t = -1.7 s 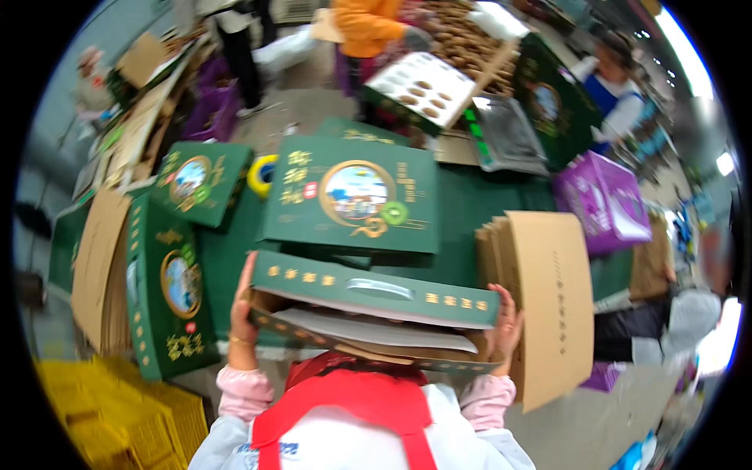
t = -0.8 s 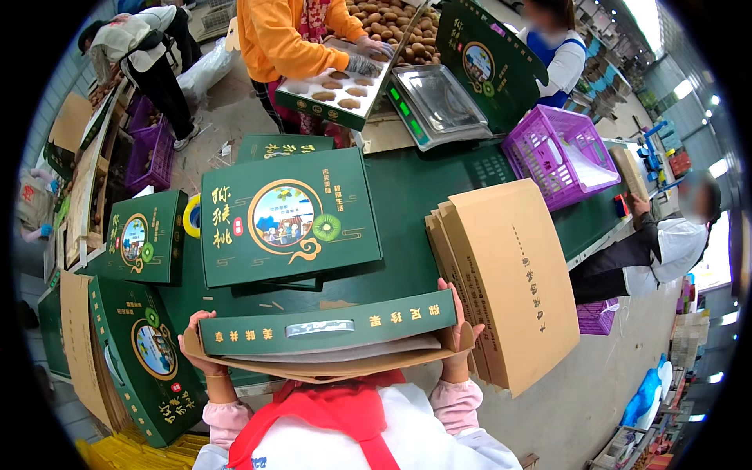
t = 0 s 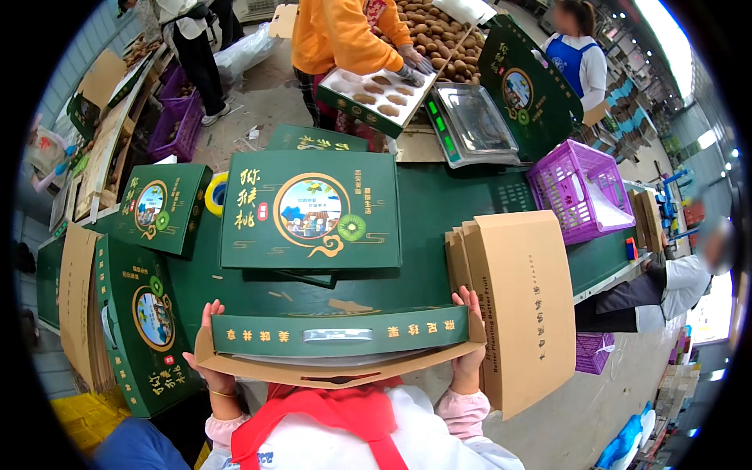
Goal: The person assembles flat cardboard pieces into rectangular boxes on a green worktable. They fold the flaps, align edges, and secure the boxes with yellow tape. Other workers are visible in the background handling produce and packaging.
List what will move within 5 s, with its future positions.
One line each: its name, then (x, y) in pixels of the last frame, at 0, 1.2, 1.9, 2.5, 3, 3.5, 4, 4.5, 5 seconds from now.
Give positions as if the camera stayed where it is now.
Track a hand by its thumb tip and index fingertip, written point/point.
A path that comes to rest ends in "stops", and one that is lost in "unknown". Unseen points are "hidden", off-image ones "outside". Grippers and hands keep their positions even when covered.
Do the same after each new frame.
green kiwi gift box: (341, 338) (336, 342) (336, 338) (338, 335) (336, 328) (337, 327) (337, 322) (339, 323) (337, 316)
left hand: (178, 351)/(208, 303) (290, 354)/(268, 312) (306, 359)/(296, 318) (311, 366)/(287, 340) (316, 353)/(293, 319) (345, 365)/(329, 320) (338, 366)/(327, 319) (339, 354)/(327, 322) (340, 325)/(343, 313)
right hand: (481, 317)/(468, 290) (450, 319)/(451, 302) (394, 356)/(391, 311) (394, 359)/(406, 337) (383, 348)/(403, 327) (371, 353)/(395, 332) (355, 337)/(381, 322) (370, 358)/(377, 317) (371, 340)/(377, 303)

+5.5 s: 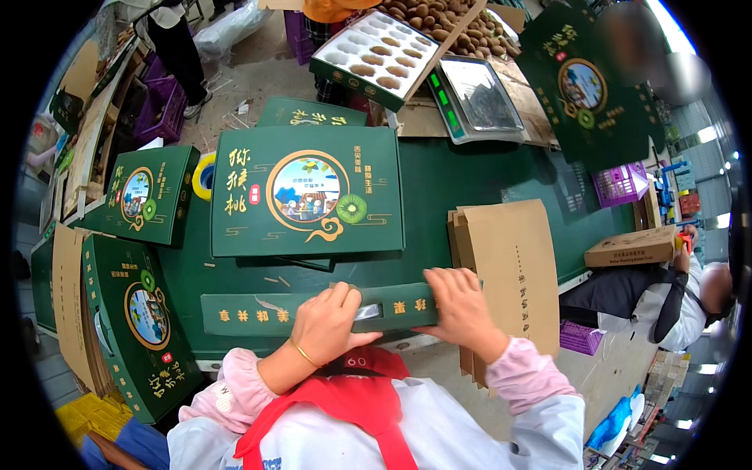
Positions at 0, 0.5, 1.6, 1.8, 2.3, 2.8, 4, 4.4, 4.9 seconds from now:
green kiwi gift box: (341, 309) (320, 331) (240, 360) (235, 361) (265, 340) (315, 350) (305, 207) (308, 216) (312, 241)
left hand: (374, 333)/(354, 307) (389, 353)/(365, 338) (391, 367)/(393, 353) (393, 370)/(397, 356) (362, 358)/(364, 342) (376, 351)/(365, 330) (220, 187)/(215, 184) (216, 248)/(235, 246) (199, 268)/(216, 244)
right hand: (416, 327)/(427, 273) (445, 291)/(444, 263) (210, 322)/(227, 315) (218, 322)/(238, 319) (202, 304)/(225, 302) (434, 344)/(417, 297) (409, 173)/(421, 157) (412, 240)/(402, 242) (391, 271)/(381, 270)

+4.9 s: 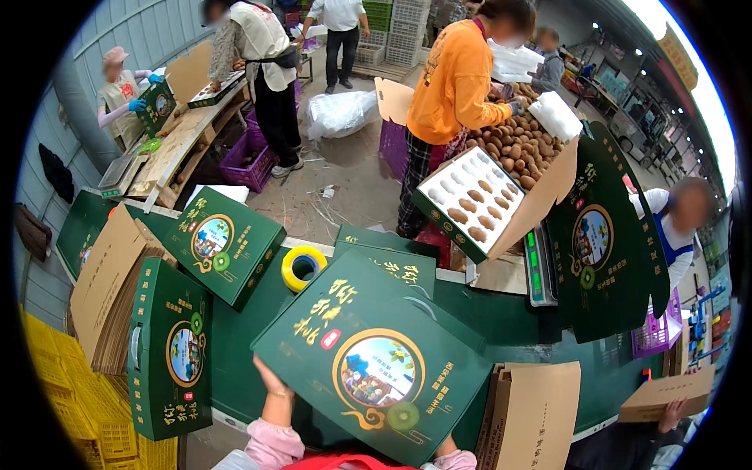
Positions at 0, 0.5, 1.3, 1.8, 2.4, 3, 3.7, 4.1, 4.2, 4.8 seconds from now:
green kiwi gift box: (371, 362) (383, 335) (359, 344) (359, 344) (359, 344) hidden hidden hidden hidden hidden
green kiwi gift box: (173, 350) (173, 350) (173, 350) (174, 356) (212, 367) (354, 339) hidden hidden hidden (192, 326)
green kiwi gift box: (223, 243) (223, 243) (223, 243) (223, 243) (223, 243) (223, 243) (224, 244) (240, 239) (263, 253) (343, 352)
yellow tape roll: (304, 268) (295, 262) (289, 277) stops
left hand: (259, 345)/(282, 332) (309, 265)/(308, 269) (233, 361)/(206, 350) (168, 377)/(144, 357) (147, 424)/(146, 381) (285, 311)/(269, 301) (229, 292)/(223, 288) (221, 304)/(228, 283) (228, 317)/(227, 277) (226, 318)/(209, 289)
right hand: (429, 402)/(420, 399) (468, 400)/(457, 400) (481, 374)/(489, 362) (260, 419)/(262, 412) (296, 432)/(306, 401) (378, 325)/(402, 286) (265, 228)/(290, 230) (304, 311)/(331, 290) (368, 366)/(390, 342) (373, 427)/(408, 405)

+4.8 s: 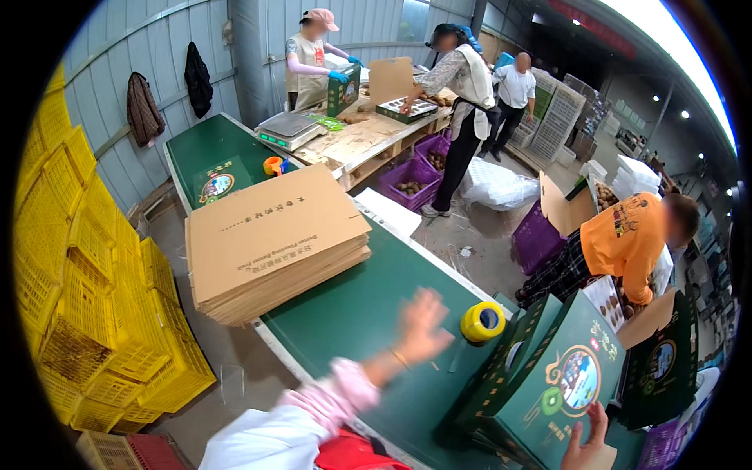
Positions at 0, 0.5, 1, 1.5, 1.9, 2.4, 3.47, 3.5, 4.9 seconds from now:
brown cardboard carton: (275, 231) (276, 237) (376, 253) (413, 333) (374, 355) (353, 374) (380, 298) (383, 297) (393, 342)
left hand: (448, 337)/(442, 308) (299, 287)/(297, 282) (361, 275)/(348, 233) (357, 238)/(350, 229) (359, 248)/(365, 239) (324, 284)/(342, 271) (308, 209)/(361, 216) (304, 216)/(359, 216) (334, 292)/(336, 264)
right hand: (578, 426)/(599, 412) (231, 447)/(206, 413) (440, 306)/(448, 293) (550, 390)/(544, 365) outside/(479, 438) outside/(470, 465) (486, 327)/(473, 322) (488, 326)/(476, 321) (390, 347)/(399, 297)

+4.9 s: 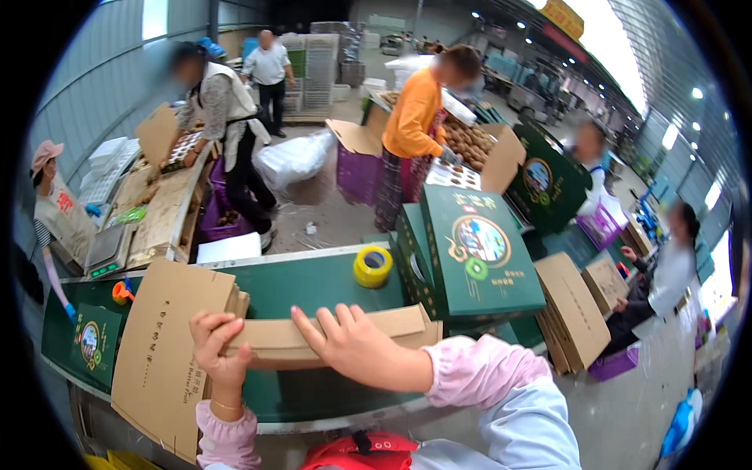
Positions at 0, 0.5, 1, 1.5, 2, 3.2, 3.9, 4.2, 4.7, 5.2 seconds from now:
green kiwi gift box: (479, 250) (479, 250) (479, 250) (478, 259) (483, 251) (488, 254) (497, 249) (491, 246) (470, 259) (457, 260)
brown cardboard carton: (329, 338) (373, 328) (602, 391) (547, 382) (532, 368) (539, 352) (539, 359) (538, 354) (517, 371) (530, 341)
left hand: (256, 344)/(238, 324) (302, 332)/(284, 259) (424, 280)/(417, 282) (421, 290)/(413, 299) (419, 277)/(416, 291) (491, 328)/(470, 324) (493, 338)/(460, 322) (486, 331)/(464, 322) (457, 202)/(438, 192) (430, 214)/(428, 211)
right hand: (330, 345)/(301, 305) (397, 353)/(389, 288) outside (586, 440)/(580, 436) (585, 411)/(578, 407) (602, 394)/(590, 395) (585, 428)/(570, 432) (588, 431)/(569, 435) (569, 445)/(550, 447) (591, 394)/(582, 392)

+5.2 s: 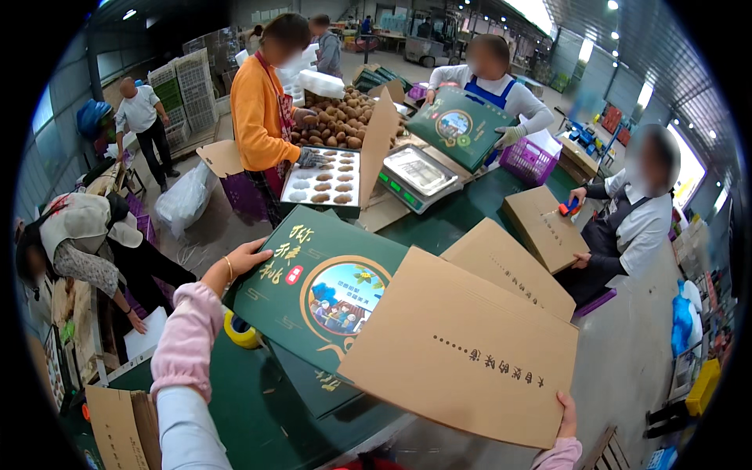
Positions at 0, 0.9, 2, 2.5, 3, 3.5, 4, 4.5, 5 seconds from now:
green kiwi gift box: (329, 291) (397, 259) (463, 366) hidden hidden hidden hidden hidden hidden
brown cardboard carton: (464, 347) (404, 353) (465, 380) (472, 367) (527, 374) (503, 300) (509, 294) (538, 235) hidden
left hand: (272, 251)/(276, 242) (423, 356)/(446, 297) (381, 402)/(379, 385) (430, 420)/(399, 398) (444, 390)/(435, 361) (496, 255)/(496, 215) (463, 313)/(474, 307) (516, 298)/(512, 297) outside
right hand: (559, 395)/(549, 389) (442, 429)/(436, 418) (537, 343)/(548, 314) (485, 391)/(462, 359) (588, 370)/(605, 347) (547, 343)/(555, 337) (552, 350)/(540, 349) (560, 275)/(572, 274) (319, 464)/(318, 461)

